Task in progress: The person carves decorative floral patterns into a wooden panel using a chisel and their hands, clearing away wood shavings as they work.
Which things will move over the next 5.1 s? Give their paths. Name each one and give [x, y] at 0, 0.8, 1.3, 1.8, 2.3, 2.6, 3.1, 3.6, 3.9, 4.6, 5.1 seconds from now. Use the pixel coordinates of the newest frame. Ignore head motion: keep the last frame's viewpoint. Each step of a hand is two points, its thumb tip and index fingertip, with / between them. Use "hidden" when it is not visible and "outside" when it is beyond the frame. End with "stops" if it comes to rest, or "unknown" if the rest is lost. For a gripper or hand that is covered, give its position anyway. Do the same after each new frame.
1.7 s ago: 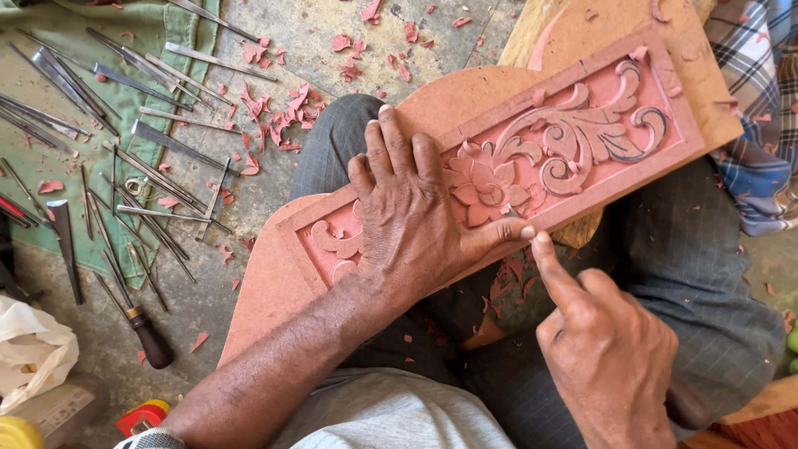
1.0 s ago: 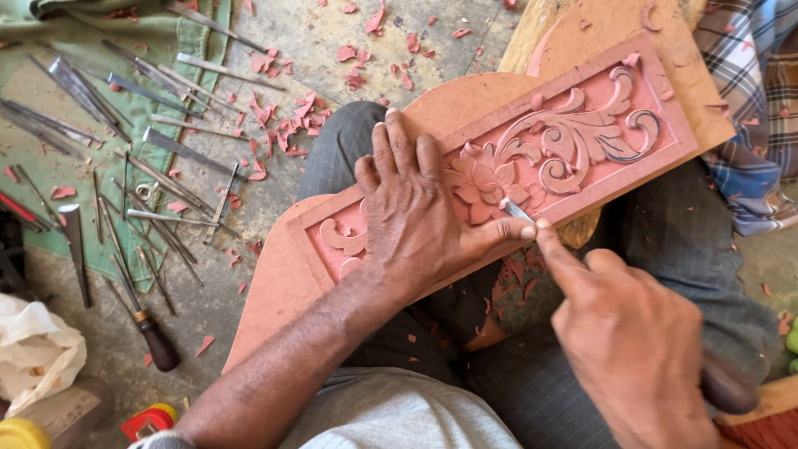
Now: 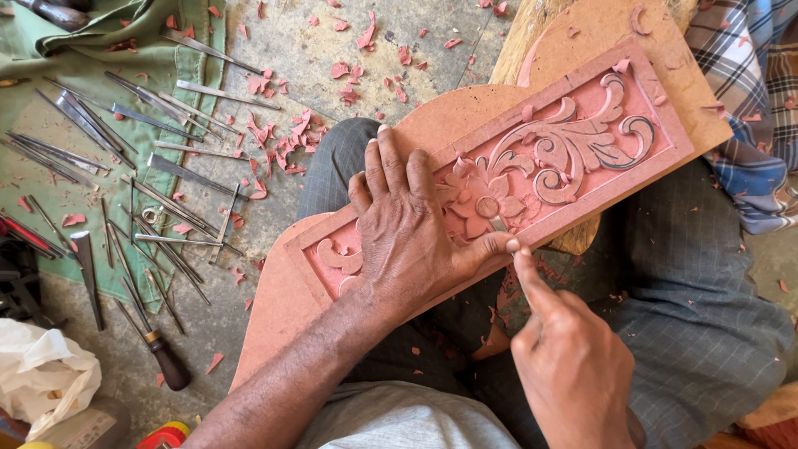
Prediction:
steel chisel with dark wooden handle: [503, 229] [513, 231] [513, 222] [525, 245] [513, 240] [504, 225] [509, 240] [508, 240] [504, 225] [503, 232] [505, 222]
left hand: [518, 250]/[417, 151] [523, 251]/[411, 151] [519, 235]/[411, 148] [523, 269]/[420, 148] [524, 262]/[423, 154] [515, 244]/[420, 147] [518, 257]/[420, 150] [518, 256]/[421, 151] [514, 241]/[419, 143] [512, 249]/[418, 146] [498, 228]/[416, 137]
right hand: [545, 316]/[523, 253] [546, 327]/[532, 255] [567, 288]/[536, 231] [556, 323]/[543, 259] [549, 314]/[532, 261] [535, 311]/[521, 249] [545, 305]/[532, 256] [545, 309]/[528, 263] [527, 308]/[517, 248] [533, 301]/[523, 254] [532, 305]/[525, 232]

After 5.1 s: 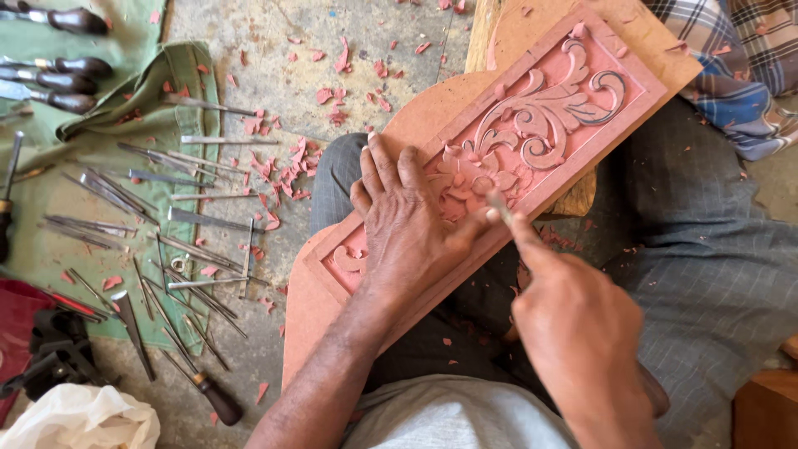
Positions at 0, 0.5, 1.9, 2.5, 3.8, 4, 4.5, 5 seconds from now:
steel chisel with dark wooden handle: [501, 208] [503, 221] [504, 212] [517, 221] [516, 219] [509, 207] [510, 218] [505, 208]
left hand: [497, 216]/[402, 147] [514, 237]/[406, 153] [515, 224]/[407, 154] [524, 237]/[407, 151] [519, 236]/[405, 157] [516, 224]/[405, 156] [522, 240]/[399, 164] [516, 223]/[399, 158]
right hand: [545, 282]/[523, 214] [543, 284]/[525, 240] [557, 283]/[523, 227] [569, 298]/[536, 243] [568, 291]/[536, 233] [563, 280]/[529, 224] [569, 289]/[533, 232] [556, 286]/[528, 226]

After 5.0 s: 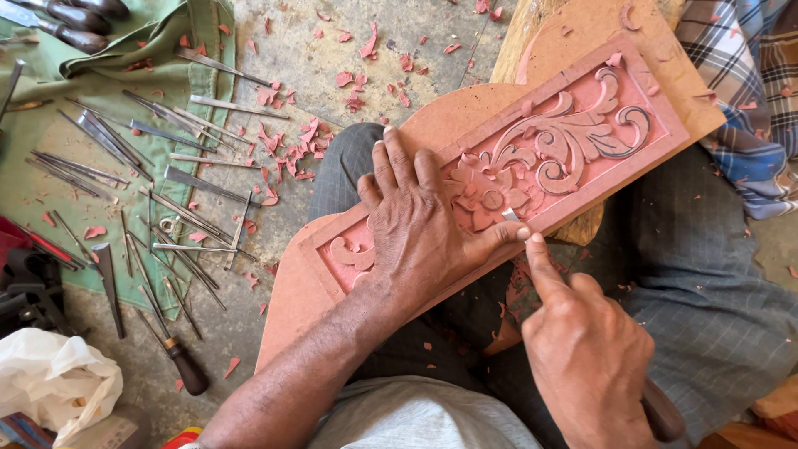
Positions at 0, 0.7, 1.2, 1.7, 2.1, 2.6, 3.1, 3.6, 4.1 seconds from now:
steel chisel with dark wooden handle: [515, 220] [531, 213] [515, 221] [539, 210] [519, 236] [511, 223] [520, 235] [514, 220] [518, 231]
left hand: [525, 237]/[416, 151] [521, 254]/[415, 154] [514, 236]/[415, 151] [523, 257]/[422, 149] [523, 252]/[424, 148] [517, 239]/[428, 151] [524, 251]/[425, 150] [519, 236]/[425, 146] [522, 248]/[427, 148]
right hand: [553, 305]/[535, 241] [587, 284]/[555, 223] [553, 295]/[536, 237] [593, 282]/[559, 217] [554, 303]/[539, 255] [551, 294]/[527, 240] [554, 308]/[535, 254] [555, 296]/[532, 233] [560, 308]/[535, 247]

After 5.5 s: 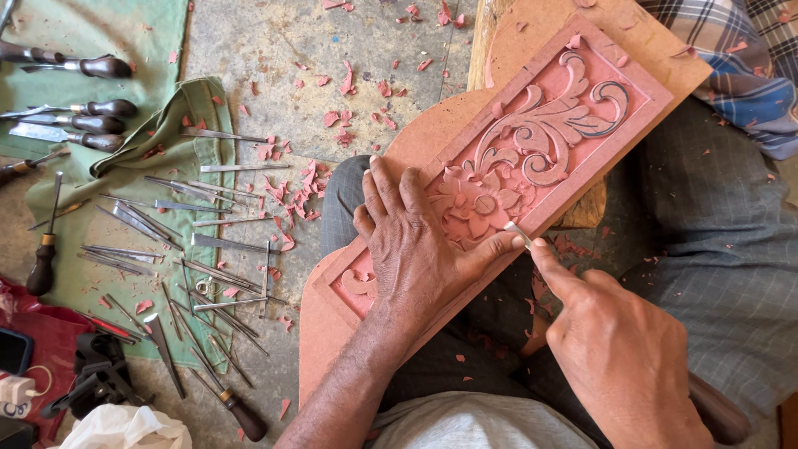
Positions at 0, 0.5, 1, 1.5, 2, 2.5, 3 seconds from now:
steel chisel with dark wooden handle: [520, 233] [508, 212] [514, 233] [509, 223] [516, 213] [510, 222] [508, 171]
right hand: [574, 305]/[538, 242] [575, 277]/[536, 218] [558, 308]/[531, 247] [555, 291]/[529, 233] [582, 273]/[540, 221] [546, 289]/[527, 229] [605, 213]/[547, 185]

